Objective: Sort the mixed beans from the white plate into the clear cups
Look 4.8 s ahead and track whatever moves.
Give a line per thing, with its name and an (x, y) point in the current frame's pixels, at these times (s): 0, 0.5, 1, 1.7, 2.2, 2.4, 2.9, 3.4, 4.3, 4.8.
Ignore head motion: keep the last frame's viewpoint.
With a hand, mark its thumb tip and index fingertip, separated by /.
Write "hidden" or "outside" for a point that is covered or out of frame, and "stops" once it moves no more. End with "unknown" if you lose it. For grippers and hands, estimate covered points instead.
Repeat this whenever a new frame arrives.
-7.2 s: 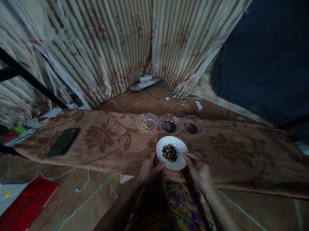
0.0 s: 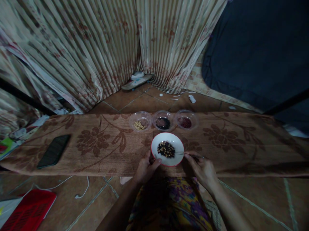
metal tweezers: (186, 155) (186, 156) (187, 157) (188, 159) (186, 160) (185, 160) (184, 161) (184, 161) (185, 146) (178, 124)
right hand: (187, 155)/(184, 155) (185, 157)/(183, 153) (186, 158)/(184, 155) (185, 159)/(183, 158) (184, 161)/(182, 161) (182, 162)/(181, 161) (181, 162)/(180, 162) (182, 163)/(180, 161) (183, 147)/(183, 146) (175, 123)/(174, 125)

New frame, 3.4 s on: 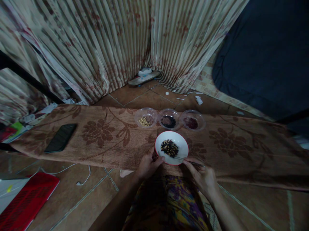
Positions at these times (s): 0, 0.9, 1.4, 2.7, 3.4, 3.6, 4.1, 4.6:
metal tweezers: (187, 161) (191, 146) (185, 123) (193, 156) (193, 157) (192, 156) stops
right hand: (185, 163)/(183, 161) (189, 147)/(188, 145) (183, 122)/(181, 123) (193, 157)/(191, 155) (192, 157)/(189, 154) (191, 156)/(188, 154) stops

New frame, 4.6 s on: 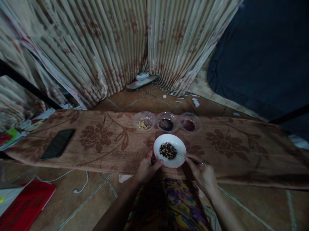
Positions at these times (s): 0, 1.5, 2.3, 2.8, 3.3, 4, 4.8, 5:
metal tweezers: (188, 157) (188, 157) (188, 158) (188, 158) (188, 158) (185, 156) (194, 140) (186, 127)
right hand: (187, 158)/(184, 157) (187, 158)/(184, 156) (187, 159)/(184, 157) (186, 159)/(184, 158) (188, 159)/(185, 158) (184, 156)/(182, 156) (188, 139)/(185, 138) (184, 126)/(180, 126)

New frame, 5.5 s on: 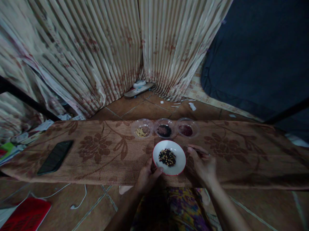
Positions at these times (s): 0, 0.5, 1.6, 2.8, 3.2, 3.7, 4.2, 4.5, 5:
metal tweezers: (196, 150) (192, 163) (187, 162) (183, 160) (183, 159) (185, 158) (179, 135) (184, 141) (184, 161)
right hand: (190, 149)/(188, 146) (189, 163)/(187, 161) (186, 164)/(183, 162) (181, 160)/(179, 159) (181, 160)/(179, 160) (183, 159)/(180, 158) (177, 135)/(174, 134) (181, 140)/(179, 140) (183, 163)/(180, 162)

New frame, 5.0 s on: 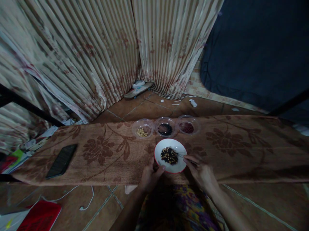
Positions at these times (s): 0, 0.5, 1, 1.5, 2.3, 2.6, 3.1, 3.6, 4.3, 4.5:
metal tweezers: (186, 158) (182, 167) (191, 162) stops
right hand: (185, 160)/(182, 160) (179, 168)/(175, 166) (190, 163)/(187, 162) (189, 164)/(186, 162) stops

